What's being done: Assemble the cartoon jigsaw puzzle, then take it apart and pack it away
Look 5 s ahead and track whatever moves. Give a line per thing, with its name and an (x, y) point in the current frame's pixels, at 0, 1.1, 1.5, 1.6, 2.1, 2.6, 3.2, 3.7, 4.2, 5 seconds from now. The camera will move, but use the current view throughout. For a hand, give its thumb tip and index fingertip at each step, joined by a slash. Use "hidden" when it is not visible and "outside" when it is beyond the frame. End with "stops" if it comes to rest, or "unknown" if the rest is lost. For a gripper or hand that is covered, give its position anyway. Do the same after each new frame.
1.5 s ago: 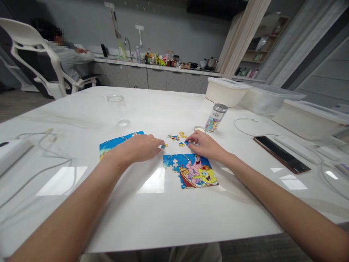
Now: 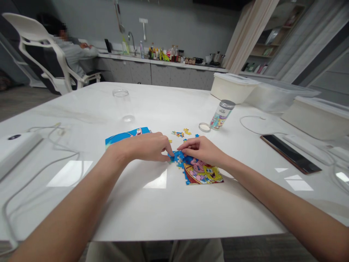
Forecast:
left hand: (167, 159)/(172, 161) (169, 161)/(171, 165) (170, 161)/(172, 165) (169, 161)/(172, 165) (168, 161)/(174, 158) (169, 161)/(169, 154) (164, 145)/(161, 143) (168, 140)/(166, 140) (169, 144)/(167, 145) (171, 143)/(170, 143)
right hand: (183, 153)/(177, 153) (189, 160)/(180, 166) (189, 158)/(180, 163) (191, 154)/(180, 157) (193, 149)/(179, 149) (202, 134)/(197, 132) (199, 137)/(195, 134) (199, 138)/(195, 133) (198, 138)/(195, 134) (199, 138)/(194, 137)

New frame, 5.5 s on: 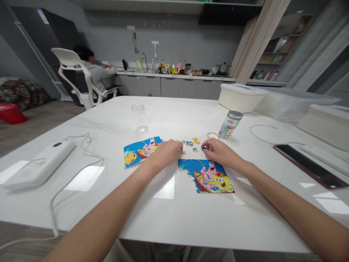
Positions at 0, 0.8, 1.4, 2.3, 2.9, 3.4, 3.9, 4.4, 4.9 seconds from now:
pale green and blue jigsaw piece: (184, 153) (184, 153) (184, 153) (191, 160) (192, 163) (192, 166) (189, 169) (187, 175) (186, 175)
left hand: (179, 151)/(181, 151) (179, 146)/(180, 144) (180, 144)/(180, 144) (192, 162)/(190, 165) (192, 164)/(188, 167) (190, 181)/(186, 188) (186, 191)/(185, 184) (182, 189)/(185, 177) (183, 192)/(184, 187)
right hand: (206, 150)/(202, 148) (209, 148)/(204, 146) (208, 148)/(204, 146) (199, 155)/(196, 155) (196, 166)/(195, 163) (194, 165)/(193, 167) (190, 169)/(188, 168) (188, 175)/(188, 177) (190, 170)/(187, 173)

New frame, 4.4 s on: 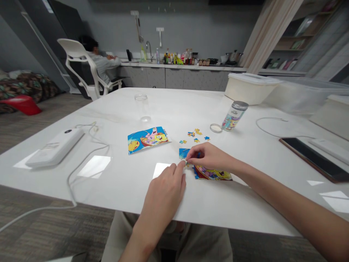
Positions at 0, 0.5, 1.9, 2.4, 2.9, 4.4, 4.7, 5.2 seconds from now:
left hand: (181, 175)/(184, 164) (182, 177)/(183, 173) (179, 177)/(182, 174) (180, 177)/(183, 173) (179, 176)/(182, 167) (178, 163)/(179, 165) (177, 163)/(179, 167) (178, 163)/(180, 168)
right hand: (188, 162)/(187, 164) (189, 158)/(187, 161) (195, 150)/(192, 153) (194, 150)/(192, 153) (194, 150)/(192, 154) (193, 156)/(182, 160) stops

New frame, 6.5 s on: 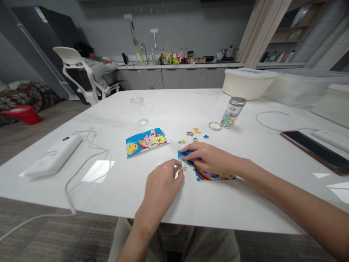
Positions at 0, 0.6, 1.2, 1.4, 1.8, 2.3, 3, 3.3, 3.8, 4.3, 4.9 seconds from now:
pale green and blue jigsaw piece: (184, 168) (186, 168) (180, 162) (181, 162) stops
left hand: (178, 171)/(180, 168) (180, 169)/(182, 172) (178, 165)/(177, 165) (177, 163)/(178, 165) (179, 174)/(183, 167) (181, 179)/(186, 170) (180, 179)/(186, 173) (180, 179)/(186, 169) (180, 179)/(186, 169) (180, 179)/(183, 167) (170, 115)/(165, 124)
right hand: (194, 158)/(182, 163) (194, 158)/(183, 164) (193, 159)/(182, 163) (193, 158)/(182, 164) (193, 158)/(181, 163) (193, 158)/(182, 164) (193, 158)/(182, 163) (192, 158)/(182, 162) (192, 158)/(182, 161) (198, 148)/(186, 149) (215, 131)/(209, 130)

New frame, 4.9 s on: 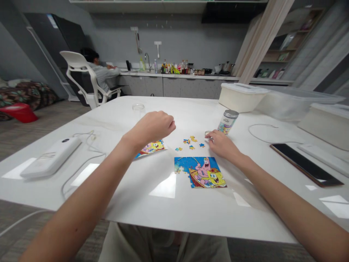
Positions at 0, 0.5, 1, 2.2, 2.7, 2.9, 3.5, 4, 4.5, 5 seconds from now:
yellow jigsaw piece: (195, 140) (195, 140) (195, 142) (199, 145) stops
left hand: (169, 125)/(164, 132) (161, 144)/(154, 150) (146, 136)/(140, 138) (142, 135)/(136, 136) (144, 142)/(142, 139) (145, 146)/(142, 143) (142, 145)/(140, 144) (161, 142)/(160, 141) (178, 149)/(174, 150) (176, 148)/(174, 147)
right hand: (210, 140)/(205, 139) (201, 145)/(194, 142) (199, 146)/(195, 147) (202, 148)/(198, 146) (202, 148)/(197, 146) (201, 146)/(198, 145) (216, 138)/(211, 138) (213, 140)/(208, 140) (209, 147)/(205, 145) (208, 150)/(207, 148)

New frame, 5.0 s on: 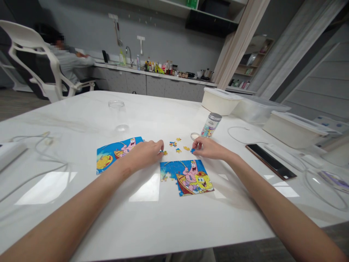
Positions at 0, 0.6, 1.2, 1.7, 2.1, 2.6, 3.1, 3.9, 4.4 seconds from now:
yellow and light blue jigsaw piece: (165, 153) (163, 152) (172, 154) (176, 157) (171, 180) (169, 178) stops
left hand: (161, 152)/(159, 150) (160, 150)/(158, 152) (171, 154)/(170, 156) (171, 164)/(168, 165) (159, 178)/(165, 179) (158, 182)/(165, 182) stops
right hand: (195, 153)/(193, 150) (193, 152)/(192, 151) (186, 150)/(183, 151) (176, 155)/(175, 156) (172, 174)/(168, 178) (171, 173)/(168, 176) (176, 174)/(174, 183) (173, 176)/(168, 174) (174, 180)/(171, 175)

